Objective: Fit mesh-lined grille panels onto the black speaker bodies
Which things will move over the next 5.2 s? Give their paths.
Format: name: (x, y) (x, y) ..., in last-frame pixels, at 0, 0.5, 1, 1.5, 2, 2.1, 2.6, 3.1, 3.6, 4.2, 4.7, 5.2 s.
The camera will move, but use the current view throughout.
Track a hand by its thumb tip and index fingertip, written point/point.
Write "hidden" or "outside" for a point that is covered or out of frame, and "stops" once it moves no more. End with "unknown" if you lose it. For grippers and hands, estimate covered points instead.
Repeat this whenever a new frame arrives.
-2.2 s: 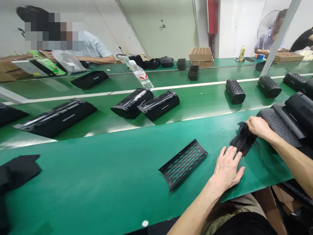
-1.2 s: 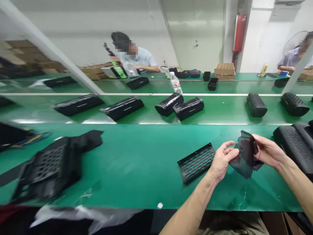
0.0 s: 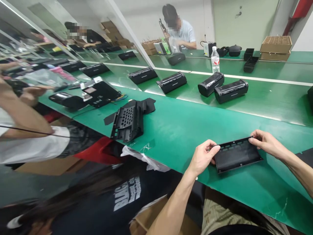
black perforated grille panel: (237, 155) (249, 167) (253, 171) (253, 171) (254, 173) (254, 173) (254, 176) (256, 177) (256, 175) (253, 174) (253, 174) (251, 173)
black mesh fabric sheet: (237, 157) (250, 170) (254, 174) (254, 174) (254, 175) (254, 176) (254, 178) (257, 179) (256, 178) (254, 177) (253, 177) (252, 175)
left hand: (221, 147)/(218, 150) (231, 161)/(223, 155) (234, 163)/(227, 158) (233, 164)/(227, 159) (233, 170)/(228, 161) (233, 170)/(228, 161) (232, 178)/(229, 163) (232, 179)/(230, 163) (232, 178)/(229, 162) (232, 179)/(228, 160) (231, 179)/(228, 161) (230, 178)/(228, 160)
right hand: (248, 140)/(250, 140) (264, 155)/(265, 156) (270, 160)/(269, 160) (270, 160)/(269, 161) (269, 161)/(268, 159) (269, 161)/(267, 158) (272, 166)/(268, 159) (274, 166)/(269, 158) (275, 165)/(272, 160) (276, 166)/(272, 160) (273, 167)/(271, 159) (272, 164)/(268, 159)

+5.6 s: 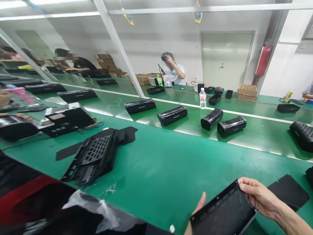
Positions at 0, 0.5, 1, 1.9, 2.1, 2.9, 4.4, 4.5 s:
black perforated grille panel: (224, 212) (207, 214) (186, 217) (238, 182) (235, 181) (239, 173) hidden hidden
black mesh fabric sheet: (225, 214) (207, 216) (187, 218) hidden hidden hidden hidden hidden
black speaker body: (232, 126) (243, 126) (257, 125) (231, 224) (228, 218) (233, 207) (246, 210) (248, 212)

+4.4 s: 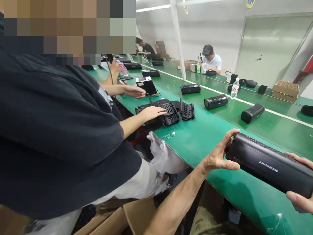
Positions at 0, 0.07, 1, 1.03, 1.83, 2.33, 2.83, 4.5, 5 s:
black speaker body: (269, 164) (270, 166) (289, 162) (283, 156) (275, 166) (267, 169) (267, 171) hidden hidden
left hand: (239, 170)/(241, 130) (240, 169)/(242, 131) (244, 149)/(257, 146) (242, 149)/(252, 143) (246, 167)/(239, 141) (246, 152)/(238, 145) (246, 154)/(242, 150) (199, 132)/(199, 130) (191, 132)/(187, 126)
right hand: (285, 186)/(294, 160) (287, 186)/(296, 160) (259, 177)/(271, 145) (261, 175)/(274, 143) (287, 182)/(287, 160) (285, 173)/(278, 164) (285, 169)/(277, 168) unknown

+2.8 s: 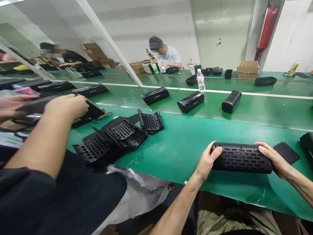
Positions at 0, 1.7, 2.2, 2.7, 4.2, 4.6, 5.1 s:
black perforated grille panel: (242, 159) hidden hidden (279, 102) (289, 107) stops
black speaker body: (242, 158) hidden hidden (276, 108) (289, 111) stops
black perforated grille panel: hidden hidden hidden (231, 140) (251, 160) stops
black mesh fabric sheet: hidden hidden hidden (280, 152) hidden (281, 156) (246, 161)
left hand: (221, 148)/(220, 143) (170, 142)/(170, 140) (158, 148)/(150, 142) (230, 178)/(232, 162) (281, 172)/(272, 165) (262, 138)/(253, 130) (237, 145)/(231, 144)

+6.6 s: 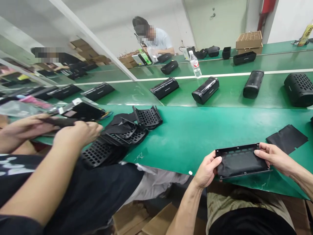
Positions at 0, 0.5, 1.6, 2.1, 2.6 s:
black perforated grille panel: (242, 161) (250, 166) (253, 167) (251, 166) (250, 168)
black mesh fabric sheet: (242, 163) (250, 168) (253, 170) stops
left hand: (224, 156)/(226, 153) (229, 161)/(232, 158) (235, 174)/(235, 162) (233, 168)/(235, 159) (229, 164)/(235, 159)
right hand: (253, 149)/(257, 153) (261, 155)/(266, 159) (268, 160)/(262, 158) (267, 158)/(265, 156) (266, 158)/(265, 157)

